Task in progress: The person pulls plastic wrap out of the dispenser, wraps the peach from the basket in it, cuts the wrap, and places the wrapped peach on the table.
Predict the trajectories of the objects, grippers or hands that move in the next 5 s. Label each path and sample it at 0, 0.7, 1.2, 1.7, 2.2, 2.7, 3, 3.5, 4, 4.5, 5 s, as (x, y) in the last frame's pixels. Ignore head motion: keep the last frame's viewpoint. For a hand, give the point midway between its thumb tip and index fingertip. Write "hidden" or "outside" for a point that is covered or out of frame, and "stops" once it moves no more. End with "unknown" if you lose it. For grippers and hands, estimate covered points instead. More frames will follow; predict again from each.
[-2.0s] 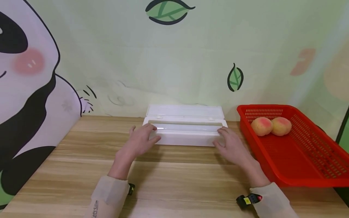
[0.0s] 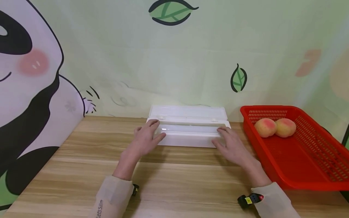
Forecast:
right hand: (210, 133) (212, 128) (214, 125) (216, 124) (217, 123) (217, 124) (217, 123) (218, 121) (220, 121) (222, 122) (223, 125)

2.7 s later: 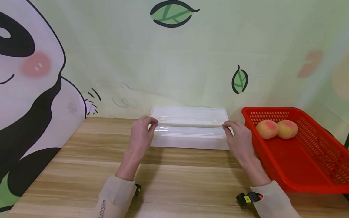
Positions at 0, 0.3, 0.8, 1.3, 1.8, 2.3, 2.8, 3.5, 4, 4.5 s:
clear plastic wrap: (191, 127) (191, 127) (191, 127) (191, 126) (191, 127) (191, 128) (191, 129) (191, 131) (192, 133) (191, 135)
left hand: (157, 122) (157, 121) (156, 121) (155, 120) (154, 123) (153, 125) (152, 126) (150, 130) (150, 131) (147, 133)
right hand: (218, 125) (218, 124) (219, 123) (221, 122) (223, 124) (225, 126) (226, 128) (228, 131) (231, 135) (232, 138)

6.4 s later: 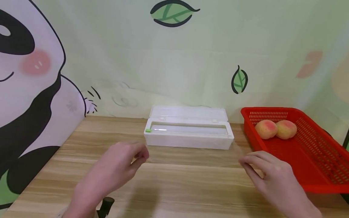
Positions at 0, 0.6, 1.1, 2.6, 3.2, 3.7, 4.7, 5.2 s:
clear plastic wrap: (192, 147) (191, 150) (190, 154) (191, 161) stops
left hand: (147, 157) (150, 158) (150, 164) (154, 179) (156, 172) (155, 150) (154, 136) (154, 136)
right hand: (231, 161) (225, 164) (220, 172) (220, 187) (222, 183) (246, 157) unknown

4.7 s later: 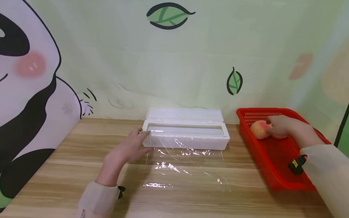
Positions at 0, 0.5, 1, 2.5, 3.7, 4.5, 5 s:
peach: (261, 130) (261, 130) (260, 130) (256, 119) (201, 158) (187, 170) (186, 173)

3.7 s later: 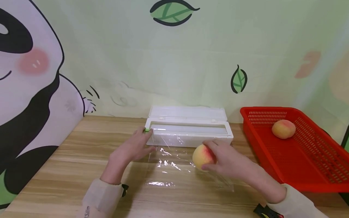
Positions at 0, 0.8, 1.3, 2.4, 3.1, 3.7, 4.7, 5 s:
clear plastic wrap: (189, 162) (189, 162) (189, 162) (188, 158) (188, 154) (188, 150) (189, 145) (189, 144)
peach: (204, 157) (190, 170) (189, 172) (189, 172) (189, 168) (190, 162) (190, 155) (189, 153)
left hand: (154, 135) (154, 136) (160, 134) (187, 170) (190, 169) (187, 160) (188, 154) (189, 150)
right hand: (198, 152) (185, 164) (183, 168) (203, 182) (200, 172) (199, 165) (189, 163) (190, 160)

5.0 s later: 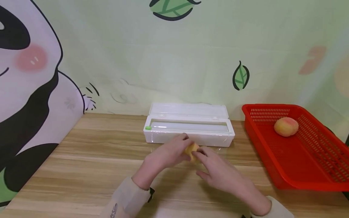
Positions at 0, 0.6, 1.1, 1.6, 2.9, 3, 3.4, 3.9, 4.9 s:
clear plastic wrap: (190, 142) (190, 140) (190, 139) (189, 138) (190, 136) (190, 136) (189, 134) (188, 132) (178, 129)
peach: (190, 151) (190, 148) (190, 145) (190, 145) (193, 140) (193, 139) (191, 136) (190, 133) (190, 127)
left hand: (189, 148) (188, 143) (189, 138) (188, 137) (187, 137) (187, 136) (186, 134) (186, 129) (149, 117)
right hand: (190, 159) (190, 153) (191, 149) (189, 142) (192, 130) (193, 128) (187, 136) (186, 135) (184, 128)

